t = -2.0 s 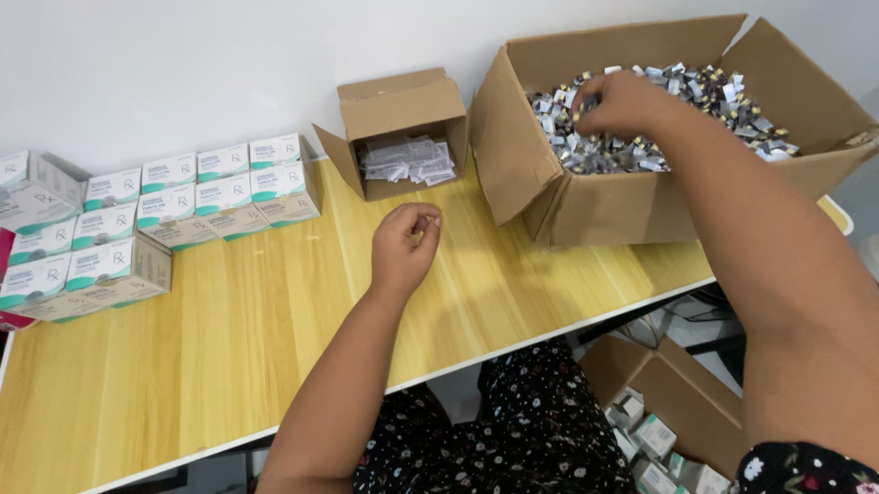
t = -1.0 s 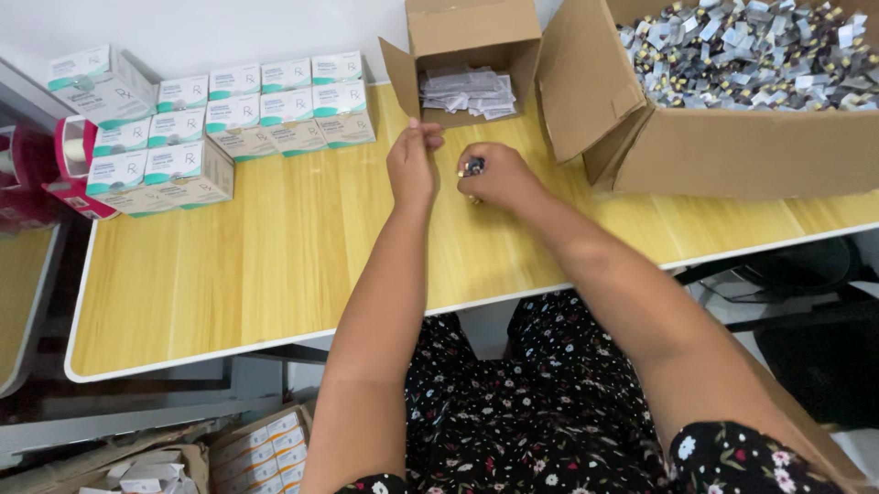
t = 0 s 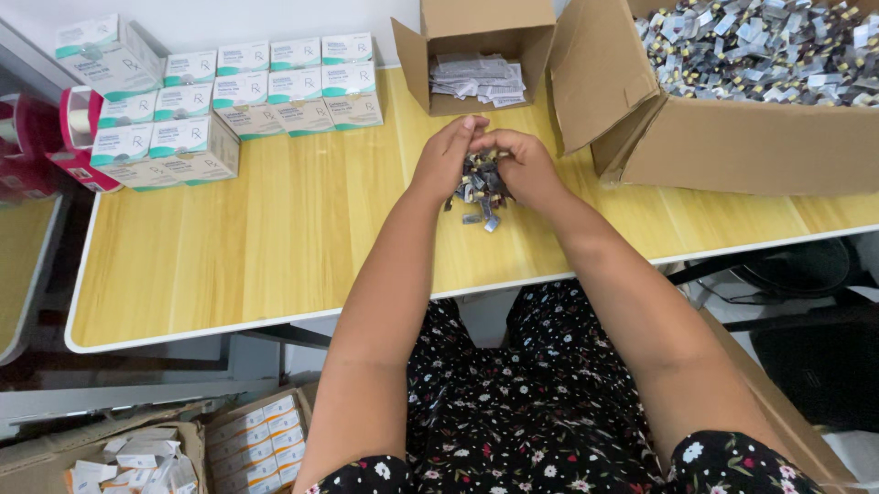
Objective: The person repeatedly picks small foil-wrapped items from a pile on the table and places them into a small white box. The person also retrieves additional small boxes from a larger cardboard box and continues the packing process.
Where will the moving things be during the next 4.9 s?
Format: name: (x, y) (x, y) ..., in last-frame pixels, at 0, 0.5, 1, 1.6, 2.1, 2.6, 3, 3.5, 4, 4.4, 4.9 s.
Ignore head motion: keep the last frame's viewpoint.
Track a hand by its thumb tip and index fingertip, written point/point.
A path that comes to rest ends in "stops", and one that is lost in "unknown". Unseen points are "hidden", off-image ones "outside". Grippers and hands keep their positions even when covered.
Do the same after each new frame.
handful of foil-wrapped capsules: (481, 185) (507, 188) stops
small white and teal medicine box: hidden hidden hidden hidden hidden hidden (578, 191) (606, 224) (445, 126) (445, 145) (451, 126)
left hand: (468, 120)/(483, 125) (468, 132)/(468, 106) (555, 196)/(561, 188) (524, 175)/(533, 167) (538, 192)/(547, 183) (540, 194)/(551, 184) (526, 195)/(534, 186) (566, 275)/(565, 242) (433, 133)/(428, 104) (456, 150)/(425, 126) (433, 127)/(422, 116)
right hand: (503, 169)/(473, 151) (517, 177)/(510, 170) (639, 112)/(611, 105) (563, 163)/(564, 157) (539, 205)/(553, 187) (536, 200)/(540, 199) (573, 188)/(589, 181) (667, 221)/(621, 190) (488, 96)/(467, 105) (455, 166)/(449, 108) (477, 116)/(478, 112)

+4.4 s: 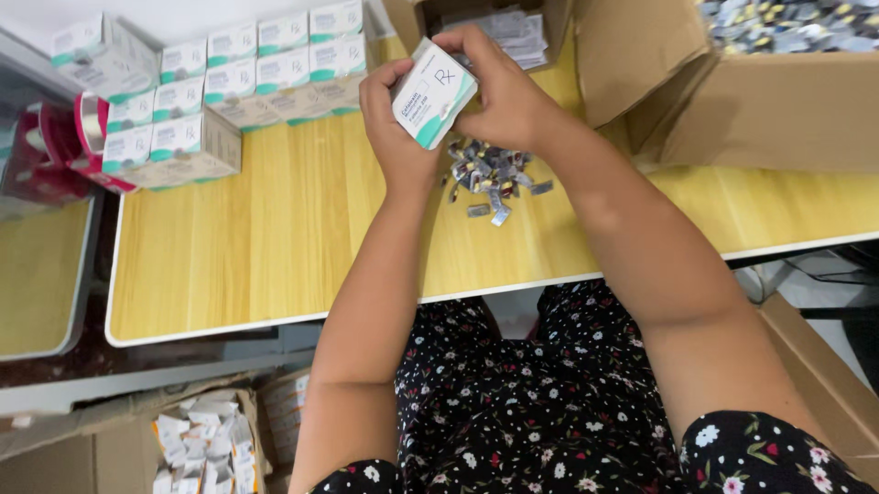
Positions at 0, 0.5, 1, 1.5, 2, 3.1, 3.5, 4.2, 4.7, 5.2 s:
small white and teal medicine box: (434, 93) (438, 68) (434, 81) (462, 54) (458, 56) (436, 56) (446, 63) (460, 36) (479, 42) (390, 25)
left hand: (448, 99)/(408, 70) (419, 70)/(406, 57) (447, 81)/(383, 54) (430, 90)/(405, 73) (424, 87)/(404, 35) (387, 99)/(390, 27) (446, 110)/(410, 36) (447, 111)/(425, 39) (457, 114)/(447, 58) (414, 75)/(336, 10)
right hand: (448, 120)/(436, 43) (467, 51)/(469, 46) (468, 65)/(462, 45) (527, 26)/(527, 28) (522, 28)/(524, 25) (488, 48)/(496, 44) (504, 37)/(493, 37) (450, 124)/(436, 58) (460, 145)/(442, 86) (505, 43)/(494, 26)

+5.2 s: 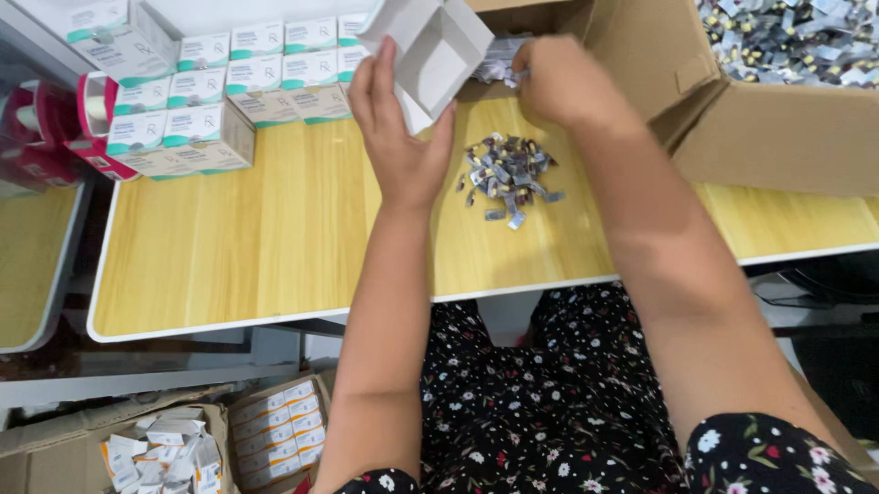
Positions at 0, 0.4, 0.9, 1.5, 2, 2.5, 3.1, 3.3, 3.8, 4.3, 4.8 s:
small white and teal medicine box: (434, 62) (423, 48) (422, 52) (450, 70) (458, 79) (472, 87) (470, 85) (476, 80) (488, 83) (484, 80) (476, 84)
folded paper leaflet: hidden hidden (487, 49) (442, 81) (456, 92) (468, 104) (466, 99) hidden hidden hidden (475, 110)
left hand: (450, 105)/(390, 47) (442, 100)/(379, 44) (440, 100)/(381, 42) (465, 121)/(415, 45) (462, 123)/(433, 54) (473, 135)/(458, 63) (479, 136)/(454, 58) (476, 135)/(464, 64) (482, 149)/(476, 67) (479, 139)/(472, 64) (478, 135)/(457, 56)
right hand: (529, 81)/(518, 66) (507, 51)/(503, 48) (497, 25)/(493, 21) (473, 75)/(475, 69) (484, 106)/(488, 97) (500, 103)/(492, 98) (495, 93)/(486, 87) (476, 105)/(468, 100) (484, 125)/(489, 126) (487, 100)/(485, 103) (500, 93)/(486, 97)

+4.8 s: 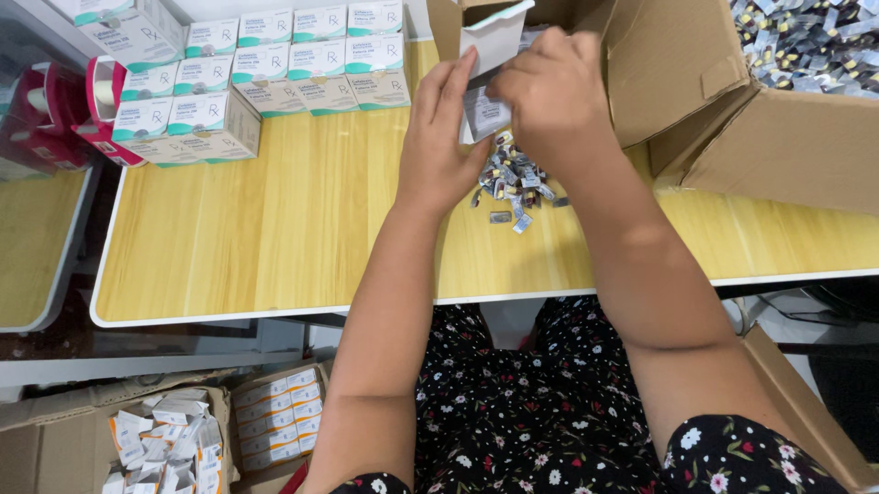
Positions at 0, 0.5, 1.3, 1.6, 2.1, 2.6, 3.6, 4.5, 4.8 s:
handful of foil-wrapped capsules: (516, 180) (516, 180) (516, 180) (490, 186) (520, 188) (525, 210) stops
small white and teal medicine box: (489, 82) (524, 83) (444, 97) (469, 98) (489, 105) (490, 107) (486, 101) (497, 106) (494, 95)
left hand: (488, 135)/(471, 53) (490, 155)/(506, 74) (443, 126)/(416, 49) (460, 133)/(449, 61) (482, 139)/(472, 70) (469, 149)/(460, 142) (476, 148)/(477, 139) (480, 132)/(462, 105) (470, 128)/(445, 76)
right hand: (513, 93)/(498, 97) (508, 142)/(500, 130) (486, 150)/(500, 121) (480, 222)/(477, 159) (501, 196)/(508, 177) (523, 161)/(525, 150) (521, 63)/(523, 54) (514, 135)/(528, 91) (515, 133)/(537, 73)

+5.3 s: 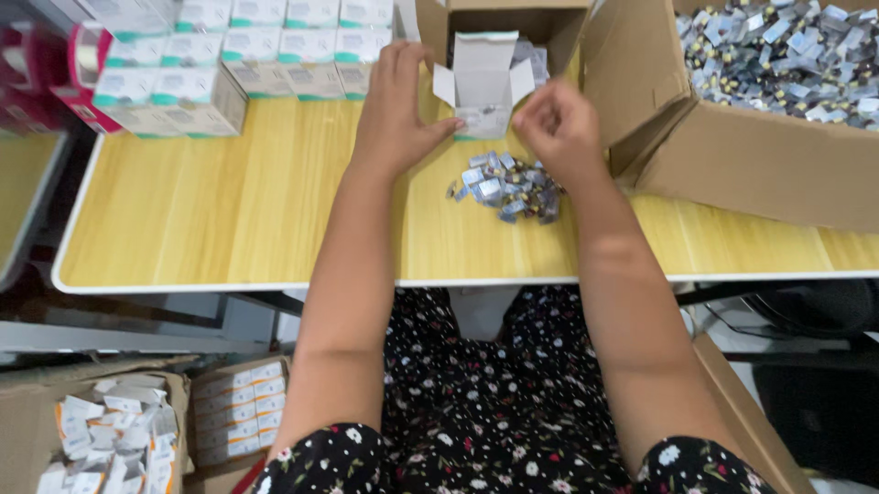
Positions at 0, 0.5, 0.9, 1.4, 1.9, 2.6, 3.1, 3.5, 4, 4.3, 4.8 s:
foil-wrapped capsule: (478, 161) (474, 170) (466, 155) (485, 86) hidden hidden hidden hidden hidden hidden hidden
foil-wrapped capsule: hidden hidden hidden hidden hidden (490, 187) (482, 190) (501, 95) hidden hidden hidden
foil-wrapped capsule: hidden hidden hidden hidden (473, 171) (473, 171) (473, 171) (475, 172) (476, 92) hidden hidden
left hand: (459, 124)/(427, 63) (465, 184)/(468, 165) (469, 169)/(469, 156) (490, 98)/(488, 58) (457, 185)/(457, 171) (467, 162)/(463, 156) (471, 149)/(473, 145) (472, 180)/(471, 169) (472, 102)/(472, 84) (471, 164)/(459, 151) (454, 216)/(459, 190)
right hand: (514, 118)/(525, 113) (502, 184)/(501, 165) (506, 129)/(515, 122) (502, 162)/(498, 152) (499, 176)/(496, 166) (508, 159)/(504, 150) (499, 187)/(495, 176) (511, 103)/(518, 84) (505, 182)/(491, 169) (502, 191)/(496, 183) (517, 114)/(524, 91)

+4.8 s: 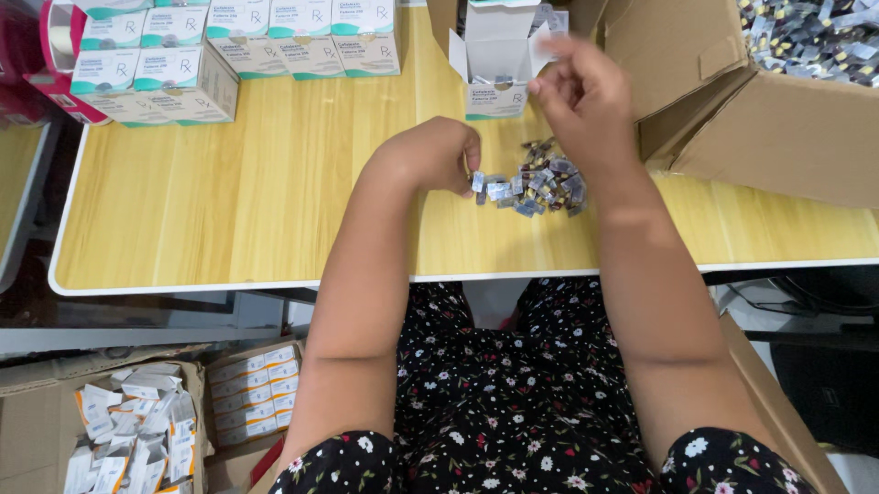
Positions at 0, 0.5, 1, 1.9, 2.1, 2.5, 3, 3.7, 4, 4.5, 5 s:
foil-wrapped capsule: (477, 181) (485, 100) hidden hidden hidden hidden hidden hidden hidden hidden hidden
foil-wrapped capsule: hidden (525, 155) (523, 144) (513, 38) hidden hidden hidden hidden hidden hidden hidden
foil-wrapped capsule: (481, 198) (481, 198) (481, 198) (481, 198) (481, 198) (484, 194) (476, 159) hidden hidden hidden hidden
foil-wrapped capsule: hidden hidden hidden hidden hidden hidden (504, 192) (504, 192) (502, 193) (483, 166) (497, 146)
left hand: (463, 198)/(468, 169) (483, 120)/(488, 83) (490, 151)/(476, 142) (500, 67)/(485, 43) (492, 83)/(482, 79) (468, 213)/(473, 175) (481, 182)/(477, 153) (488, 201)/(489, 176) (486, 194)/(487, 182) (468, 174)/(461, 166) (485, 154)/(477, 149)
right hand: (534, 85)/(541, 57) (530, 151)/(530, 145) (522, 149)/(522, 142) (540, 117)/(539, 109) (504, 154)/(497, 135) (506, 137)/(501, 131) (546, 144)/(539, 129) (533, 166)/(532, 156) (523, 159)/(524, 152) (519, 164)/(519, 151) (571, 73)/(564, 58)

